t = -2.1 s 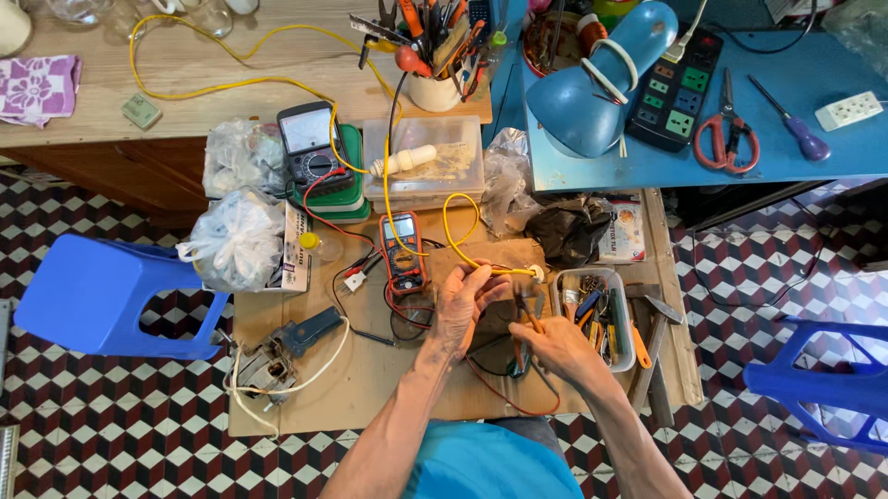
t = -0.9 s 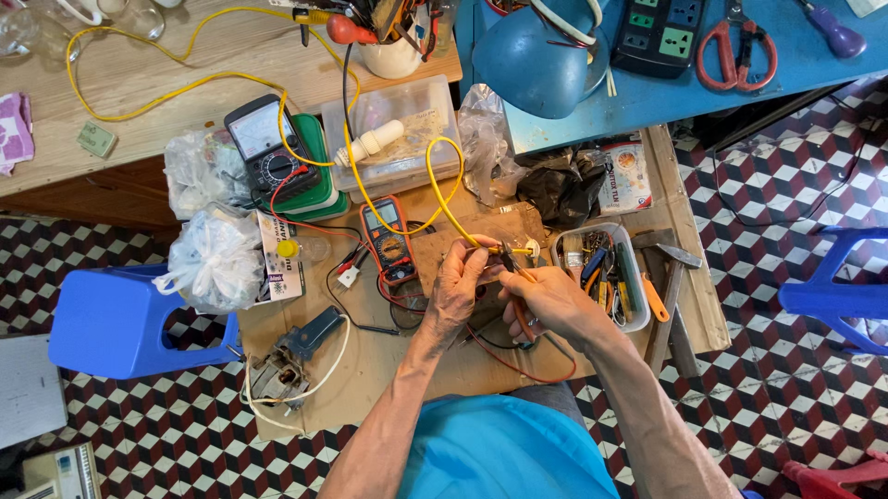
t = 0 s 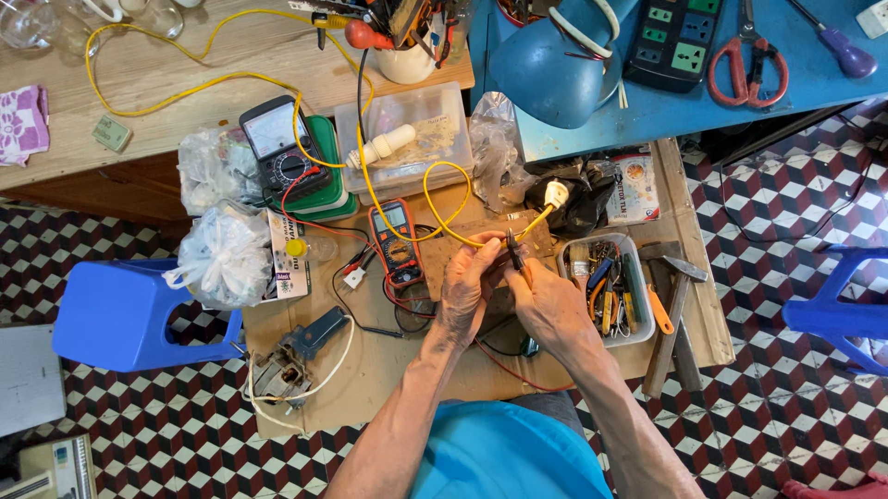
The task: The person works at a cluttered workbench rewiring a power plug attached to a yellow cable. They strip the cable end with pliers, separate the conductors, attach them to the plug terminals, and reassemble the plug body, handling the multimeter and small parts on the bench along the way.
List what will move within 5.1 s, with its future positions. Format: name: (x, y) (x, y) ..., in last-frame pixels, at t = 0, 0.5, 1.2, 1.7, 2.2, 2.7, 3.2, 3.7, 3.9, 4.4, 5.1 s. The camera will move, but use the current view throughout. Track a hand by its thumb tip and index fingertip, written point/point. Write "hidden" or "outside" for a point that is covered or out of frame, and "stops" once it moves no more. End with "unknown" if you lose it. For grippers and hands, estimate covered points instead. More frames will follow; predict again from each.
yellow cable with white plug: (472, 243) (473, 265) (471, 256) (462, 258) (451, 250) (447, 228) (487, 246) (490, 257) (500, 257) (500, 260) (489, 256)
orange-handled cutting pliers: (519, 263) (545, 292) (537, 282) (531, 287) (574, 295) (589, 299) (585, 300) stops
left hand: (493, 245)/(502, 236) (501, 264)/(529, 264) (488, 251)/(524, 256) (483, 255)/(514, 259) (465, 243)/(495, 246) (456, 229)/(482, 238) (491, 268)/(497, 259) (490, 273)/(499, 273) (498, 273)/(511, 275) (495, 272)/(505, 281) (492, 283)/(491, 282)
right hand: (510, 269)/(515, 278) (529, 297)/(539, 281) (522, 286)/(524, 293) (512, 288)/(519, 300) (553, 291)/(560, 315) (590, 266)/(598, 250) (511, 285)/(513, 278) (508, 302)/(513, 296) (525, 298)/(520, 293) (529, 292)/(514, 298) (500, 291)/(506, 282)

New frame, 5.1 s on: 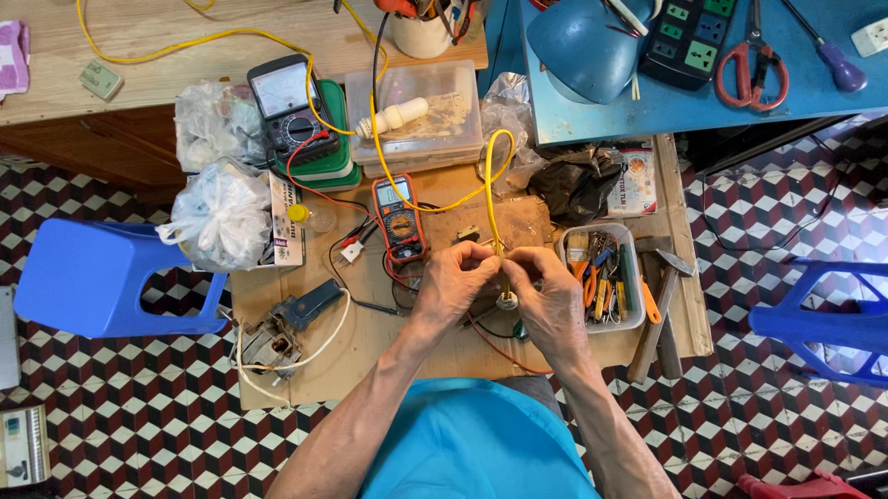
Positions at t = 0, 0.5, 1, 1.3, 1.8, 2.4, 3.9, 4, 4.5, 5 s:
yellow cable with white plug: (495, 233) (503, 234) (490, 231) (472, 240) (502, 248) (518, 254) (501, 237) (499, 232) (504, 220) (508, 213)
orange-handled cutting pliers: (590, 286) (590, 286) (590, 286) (590, 286) (596, 272) (652, 281) (619, 252) (606, 235) (567, 205) (567, 197)
left hand: (496, 261)/(493, 260) (498, 268)/(499, 264) (487, 264)/(484, 261) (468, 262)/(478, 256) (492, 281)/(506, 274) (520, 280)/(522, 274) (498, 258)/(505, 252) (497, 256)/(502, 249) (486, 251)/(484, 244) (506, 253)/(497, 244)
right hand: (506, 267)/(512, 259) (507, 268)/(514, 260) (515, 281)/(513, 271) (597, 298)/(597, 299) (562, 270)/(588, 270) (600, 283)/(579, 295) (596, 271)/(573, 259) (564, 266)/(548, 259) (515, 253)/(508, 236) (520, 243)/(511, 227)

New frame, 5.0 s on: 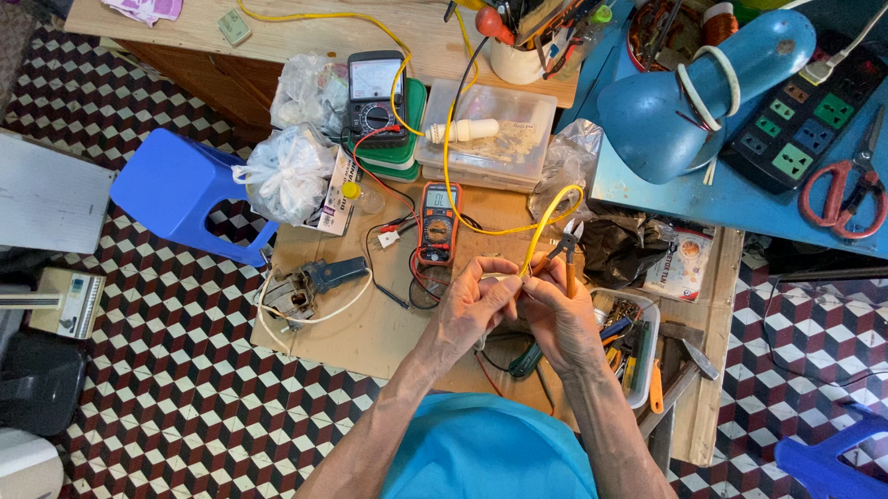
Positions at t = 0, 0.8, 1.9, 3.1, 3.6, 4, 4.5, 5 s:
orange-handled cutting pliers: (566, 256) (576, 244) (525, 292) (529, 291) (535, 293) (532, 297) (534, 295) (568, 280)
left hand: (514, 286)/(512, 275) (505, 274)/(504, 273) (492, 261)/(490, 267) (492, 262)/(500, 276) (498, 259)/(505, 279) (490, 263)/(502, 273) (502, 264)/(507, 280) (503, 274)/(515, 278)
right hand: (532, 281)/(531, 264) (551, 256)/(544, 252) (515, 305)/(517, 304) (519, 301)/(511, 304) (523, 307)/(517, 312) (522, 310)/(515, 316) (524, 308)/(530, 328) (553, 300)/(552, 306)

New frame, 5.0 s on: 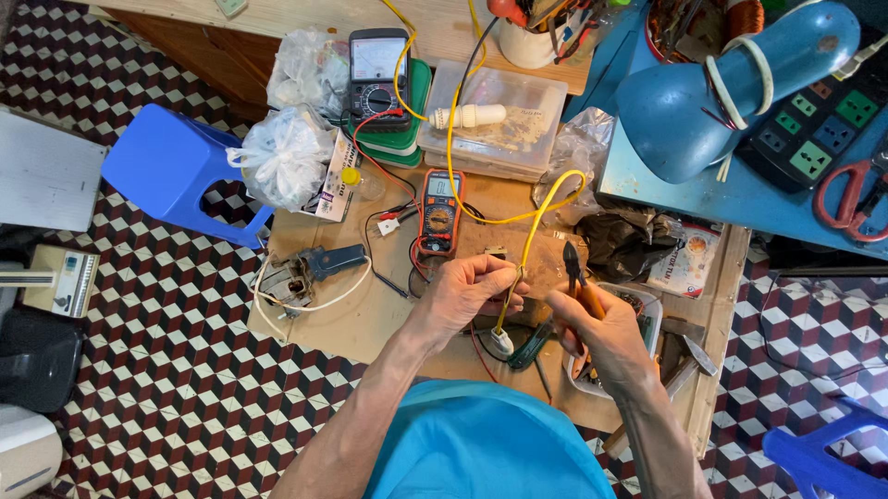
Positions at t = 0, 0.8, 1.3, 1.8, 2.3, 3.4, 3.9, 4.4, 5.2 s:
yellow cable with white plug: (527, 247) (528, 258) (528, 261) (535, 279) (543, 270) (543, 268) (539, 263) (545, 260) (536, 269)
orange-handled cutting pliers: (577, 283) (561, 268) (562, 269) (550, 256) (570, 260) (570, 260) (566, 249) (565, 254) (555, 261)
left hand: (507, 270)/(519, 273) (520, 283)/(533, 289) (514, 287)/(534, 292) (511, 299)/(531, 306) (513, 299)/(506, 288) (506, 307)/(512, 296) (514, 290)/(514, 281) (513, 289)/(508, 278) (513, 298)/(514, 282)
right hand: (557, 297)/(555, 303) (544, 280)/(542, 288) (546, 287)/(538, 284) (548, 273)/(533, 282) (546, 277)/(543, 281) (540, 272)/(540, 278) (541, 268)/(537, 265) (533, 272)/(530, 280) (533, 276)/(525, 286)

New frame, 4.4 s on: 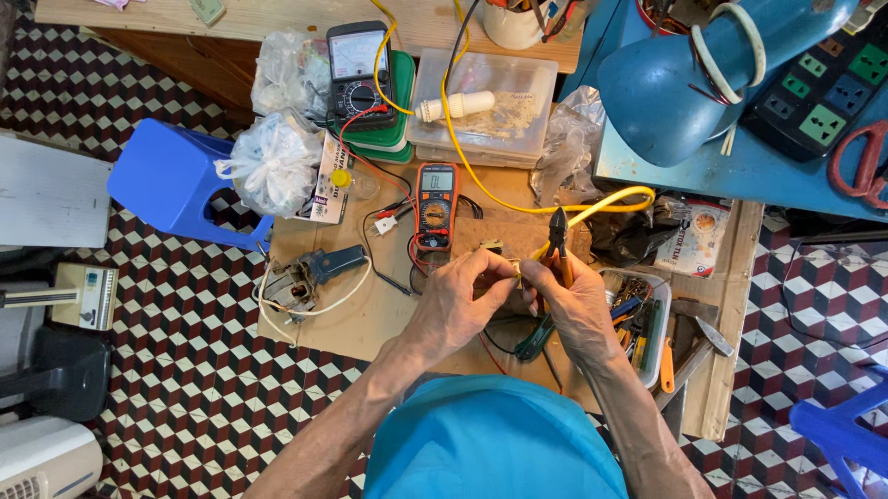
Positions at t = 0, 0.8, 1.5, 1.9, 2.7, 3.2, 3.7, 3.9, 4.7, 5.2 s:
yellow cable with white plug: (541, 252) (533, 262) (537, 265) (538, 266) (502, 270) (509, 269) (521, 277) (519, 279) (519, 280) (546, 281)
orange-handled cutting pliers: (558, 248) (550, 255) (550, 260) (553, 259) (628, 343) stops
green utility knife: (534, 340) (534, 340) (534, 340) (534, 340) (534, 340) (561, 344) (537, 379) (524, 382) (517, 385) (534, 373)
left hand: (509, 285)/(504, 274) (510, 294)/(511, 277) (511, 288)/(514, 282) (516, 295)/(513, 285) (487, 302)/(492, 294) (496, 304)/(485, 293) (484, 309)/(481, 294) (481, 311)/(478, 294) (475, 311)/(474, 297) (512, 332)/(509, 318)
right hand: (530, 265)/(528, 273) (531, 270)/(524, 279) (535, 275)/(528, 284) (538, 274)/(531, 287) (536, 321)/(560, 323) (557, 308)/(573, 308) (528, 333)/(525, 288) (506, 335)/(502, 283) (497, 334)/(495, 287) (530, 302)/(529, 280)

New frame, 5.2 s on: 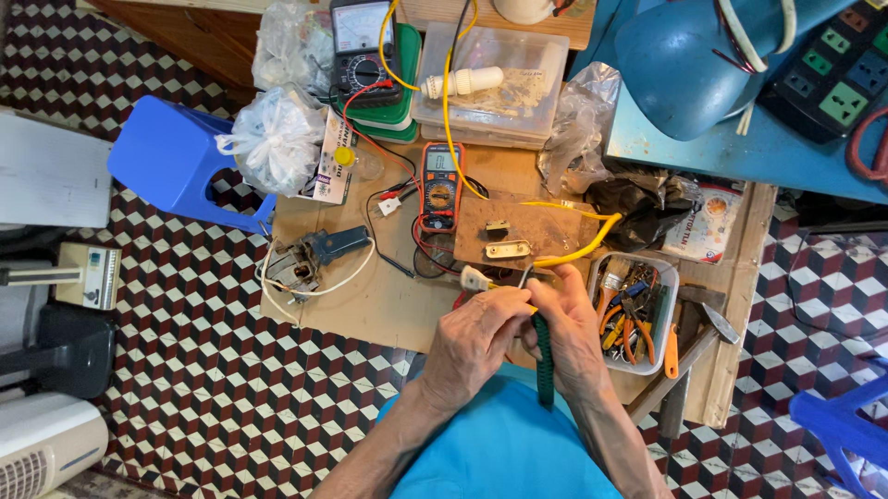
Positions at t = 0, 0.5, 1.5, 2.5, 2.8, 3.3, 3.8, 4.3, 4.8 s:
yellow cable with white plug: (552, 262) (531, 267) (521, 249) (401, 280) (448, 259) (556, 233) (566, 236) (564, 236) (583, 211)
green utility knife: (542, 347) (553, 349) (506, 320) outside (286, 436) (419, 309) (565, 234) (553, 211) (523, 221)
left hand: (517, 313)/(514, 298) (494, 263)/(495, 248) (502, 234)/(509, 218) (369, 263)/(398, 257) (432, 221)/(454, 216) (549, 210)/(550, 221) (570, 205)/(572, 220) (571, 203)/(570, 220) (566, 214)/(563, 220)
right hand: (535, 283)/(535, 262) (567, 283)/(537, 276) (531, 269)/(533, 259) (409, 300)/(409, 274) (509, 329)/(497, 317) (552, 276)/(593, 223) (599, 238)/(588, 209) (582, 237)/(581, 205) (578, 234)/(589, 204)

